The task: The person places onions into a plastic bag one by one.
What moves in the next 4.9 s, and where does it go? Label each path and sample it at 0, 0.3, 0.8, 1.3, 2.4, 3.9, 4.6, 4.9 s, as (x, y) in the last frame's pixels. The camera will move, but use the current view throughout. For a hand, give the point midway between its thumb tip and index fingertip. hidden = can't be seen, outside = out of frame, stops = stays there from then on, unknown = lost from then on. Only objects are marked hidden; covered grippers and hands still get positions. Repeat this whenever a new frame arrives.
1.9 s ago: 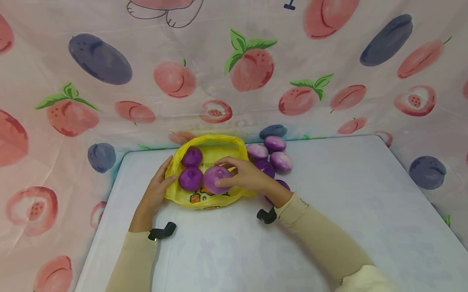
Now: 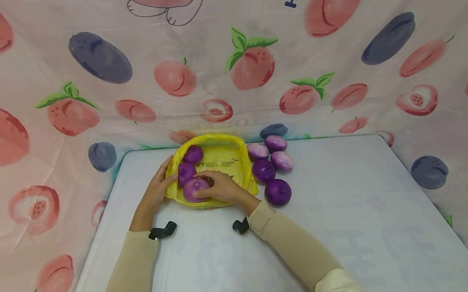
right hand: (194, 184) (195, 186) (195, 187) (195, 186) (209, 169) (265, 150) (280, 152) (282, 153)

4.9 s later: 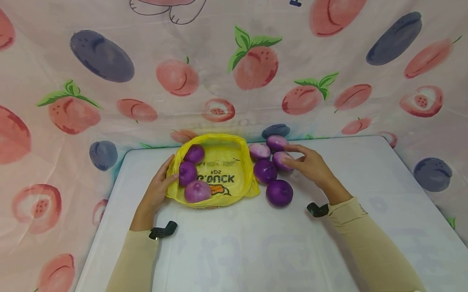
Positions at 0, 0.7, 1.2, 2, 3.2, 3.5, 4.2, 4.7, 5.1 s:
purple onion with pale patch: (283, 161) (282, 161) (281, 160) (280, 160) (283, 161) (283, 161) (283, 157) (268, 156) (250, 156)
right hand: (284, 154) (282, 159) (282, 156) (288, 154) (282, 159) (283, 157) (281, 152) (265, 151) (248, 151)

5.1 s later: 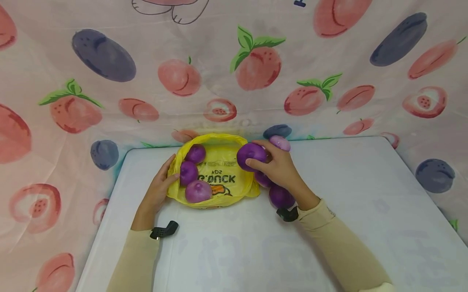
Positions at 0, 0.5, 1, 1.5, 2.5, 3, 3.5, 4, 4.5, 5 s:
purple onion with pale patch: (252, 157) (235, 158) (226, 161) (218, 165) (210, 170) stops
right hand: (250, 152) (234, 154) (225, 156) (219, 159) (210, 164) (210, 165) (217, 160) (235, 157) (264, 166) (278, 182)

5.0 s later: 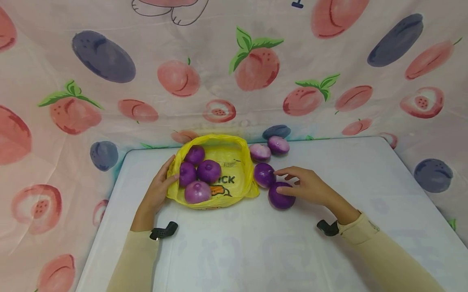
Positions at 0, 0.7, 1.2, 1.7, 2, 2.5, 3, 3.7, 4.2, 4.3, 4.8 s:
large dark purple onion: (282, 195) (282, 195) (281, 195) (281, 196) (281, 197) (278, 196) (270, 196) (256, 192) (241, 188) (238, 188) (227, 184)
right hand: (277, 182) (279, 191) (280, 192) (279, 193) (279, 193) (275, 191) (266, 191) (252, 186) (237, 182) (234, 181) (223, 177)

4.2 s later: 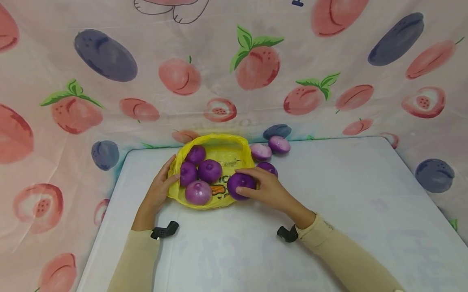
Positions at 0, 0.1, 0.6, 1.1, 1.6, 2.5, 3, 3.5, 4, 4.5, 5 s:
large dark purple onion: (241, 186) (238, 185) (228, 182) (223, 181) (222, 182) (217, 180) (212, 178) (210, 175) stops
right hand: (237, 181) (235, 180) (223, 176) (218, 174) (216, 174) (213, 173) (209, 171) (207, 166) (208, 166) (209, 164) (218, 155)

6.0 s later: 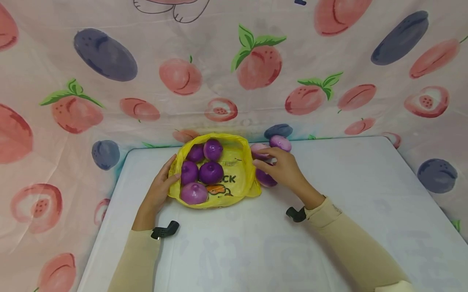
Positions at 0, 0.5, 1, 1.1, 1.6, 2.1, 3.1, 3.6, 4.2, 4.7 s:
dark purple onion: (266, 176) (266, 176) (267, 175) (267, 175) (264, 175) (264, 176) (265, 177) (259, 173) (239, 171) (226, 173)
right hand: (256, 158) (269, 166) (270, 169) (269, 170) (265, 171) (262, 171) (264, 171) (258, 167) (238, 166) (225, 167)

